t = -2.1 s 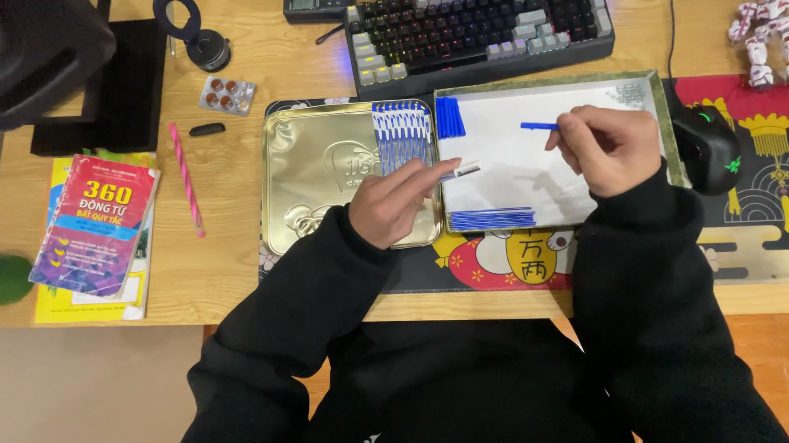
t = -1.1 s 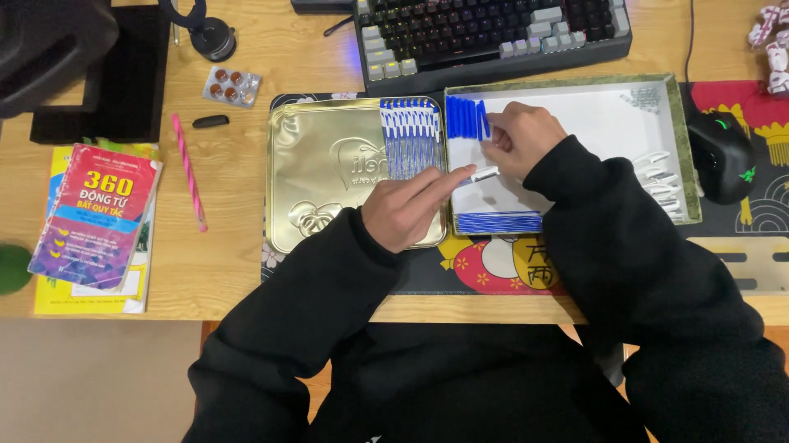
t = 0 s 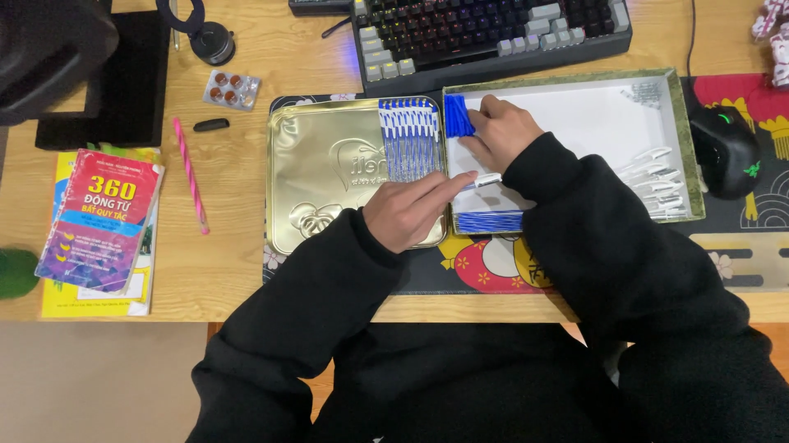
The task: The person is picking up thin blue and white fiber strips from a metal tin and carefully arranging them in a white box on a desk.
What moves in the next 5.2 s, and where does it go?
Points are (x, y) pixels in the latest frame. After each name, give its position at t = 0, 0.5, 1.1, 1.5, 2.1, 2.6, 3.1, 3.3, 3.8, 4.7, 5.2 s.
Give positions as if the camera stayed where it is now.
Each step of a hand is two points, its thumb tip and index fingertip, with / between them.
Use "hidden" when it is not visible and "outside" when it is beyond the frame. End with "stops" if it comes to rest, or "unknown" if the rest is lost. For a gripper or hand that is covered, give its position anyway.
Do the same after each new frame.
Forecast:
clear pen barrel with white clip: (478, 182) (478, 183) (479, 185) (478, 184) (477, 183) (467, 175) (454, 168) (441, 149) (434, 136) (444, 146) (455, 175)
thin blue ink refill: hidden hidden hidden hidden hidden hidden (480, 173) (488, 153) (496, 196) (481, 215) hidden
left hand: (444, 192)/(474, 174) (443, 191)/(471, 175) (445, 194)/(472, 177) (443, 195)/(473, 177) (444, 195)/(472, 175) (441, 176)/(462, 170) (425, 168)/(448, 165) (411, 153)/(434, 146) (414, 148)/(425, 131) (420, 157)/(437, 138) (433, 169)/(452, 169)
right hand: (463, 138)/(470, 117) (470, 137)/(475, 123) (456, 134)/(471, 124) (458, 135)/(475, 118) (473, 140)/(479, 125) (483, 185)/(471, 162) (489, 176)/(486, 172) (522, 160)/(515, 155) (508, 185)/(510, 177) (471, 218)/(469, 213) (476, 186)/(466, 170)

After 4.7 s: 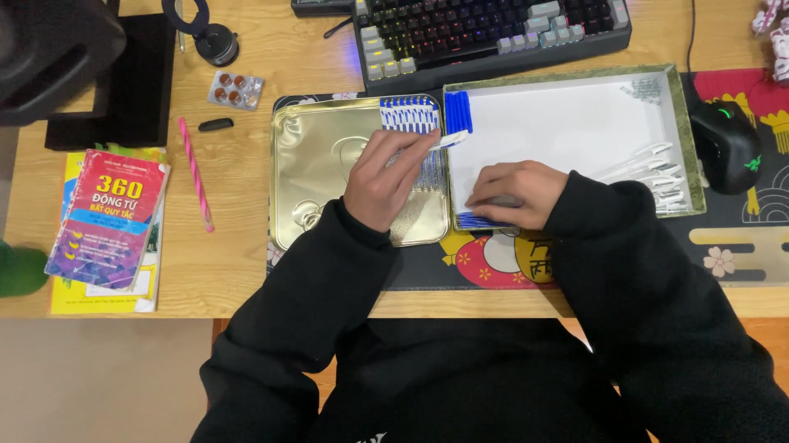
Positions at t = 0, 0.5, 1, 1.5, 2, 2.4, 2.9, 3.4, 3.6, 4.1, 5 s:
clear pen barrel with white clip: (445, 141) (456, 171) (461, 176) (466, 167) (469, 177) (476, 189) (621, 170) hidden hidden hidden hidden
small metal spring: hidden hidden hidden (632, 90) (608, 94) (568, 102) (568, 102) (568, 102) (558, 102) (605, 97) (606, 112)
left hand: (421, 153)/(438, 134) (434, 165)/(453, 164) (448, 172)/(452, 175) (434, 159)/(458, 160) (456, 188)/(460, 169) (464, 204)/(470, 183) (444, 180)/(462, 165) (441, 181)/(458, 168) (442, 184)/(458, 173) (437, 178)/(458, 164) (443, 190)/(459, 176)
right hand: (473, 213)/(471, 209) (478, 181)/(467, 166) (479, 184)/(473, 171) (631, 87)/(645, 88) (570, 116)/(567, 102) (499, 189)/(491, 187) (650, 174)/(628, 162) (605, 145)/(607, 133) (543, 151)/(536, 110) (570, 141)/(593, 103) (582, 128)/(599, 128)

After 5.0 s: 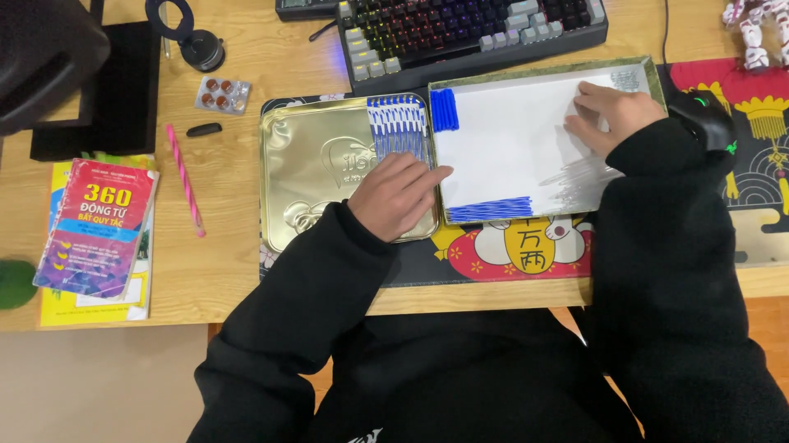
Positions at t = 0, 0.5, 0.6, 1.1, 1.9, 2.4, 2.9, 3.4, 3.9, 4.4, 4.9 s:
small metal spring: (580, 98) (581, 106) (581, 112) (600, 102) hidden hidden hidden hidden hidden hidden hidden
clear pen barrel with white clip: hidden hidden hidden hidden (371, 122) (344, 125) (330, 131) (381, 125) (455, 164) (439, 148) (442, 148)
blue pen plunger: hidden hidden hidden hidden hidden hidden hidden hidden (482, 146) (464, 130) (461, 129)
left hand: (431, 185)/(446, 171) (431, 190)/(445, 175) (431, 188)/(445, 175) (420, 176)/(432, 162) (374, 144)/(374, 114) (366, 143)/(353, 135) (323, 148)/(321, 141) (376, 140)/(379, 120) (434, 181)/(458, 151) (425, 170)/(440, 139) (428, 172)/(442, 140)
right hand: (564, 120)/(581, 120) (596, 110)/(592, 103) (584, 121)/(590, 112) (607, 105)/(609, 100) (580, 115)/(577, 115) (578, 118)/(575, 111) (572, 119)/(570, 111) (509, 137)/(510, 145) (436, 212)/(430, 206) (441, 206)/(437, 203) (434, 211)/(434, 208)

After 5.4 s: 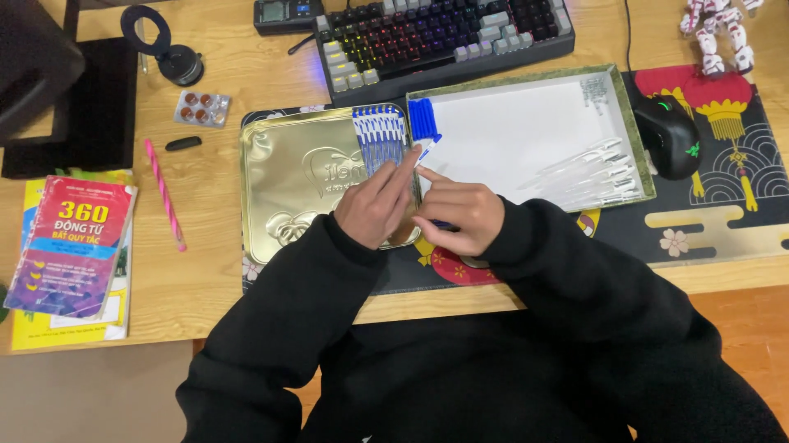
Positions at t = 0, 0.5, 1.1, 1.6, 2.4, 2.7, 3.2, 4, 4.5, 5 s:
clear pen barrel with white clip: (420, 155) (440, 175) (409, 154) (411, 156) (418, 159) stops
blue pen plunger: (436, 138) (459, 133) (486, 126) (472, 144) (452, 135) (443, 128) (437, 126) (435, 118) (436, 118) hidden
thin blue ink refill: hidden hidden (448, 138) (438, 144) (444, 150) (446, 155) (445, 153) (443, 154) (440, 153) (449, 158)
left hand: (407, 183)/(419, 149) (412, 190)/(435, 168) (386, 170)/(400, 153) (388, 170)/(405, 153) (393, 174)/(412, 156) (395, 175)/(414, 160) stops
right hand: (415, 220)/(417, 224) (456, 144)/(466, 191) (506, 105)/(501, 143) (477, 145)/(481, 142) (455, 164)/(454, 154) (449, 153)/(446, 138) (441, 145)/(440, 128) (438, 136)/(440, 123) (443, 146)/(445, 128) (452, 163)/(443, 144)

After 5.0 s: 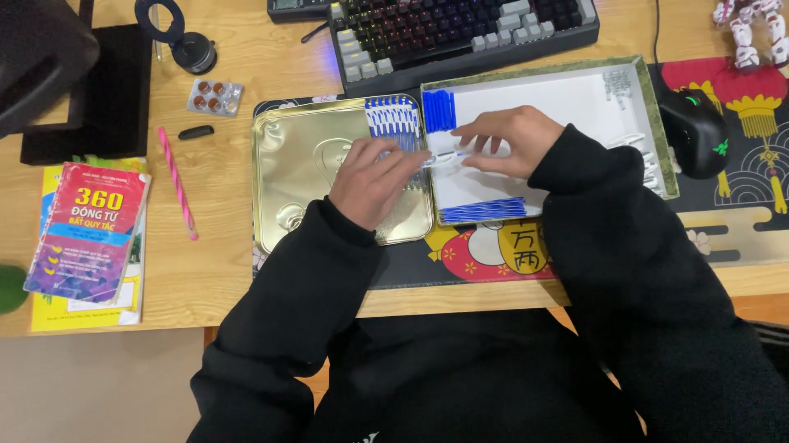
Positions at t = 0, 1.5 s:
clear pen barrel with white clip: (435, 160) (415, 140)
thin blue ink refill: (465, 154) (483, 207)
left hand: (414, 168)/(428, 157) (401, 148)/(402, 134)
right hand: (468, 159)/(459, 139) (482, 206)/(475, 197)

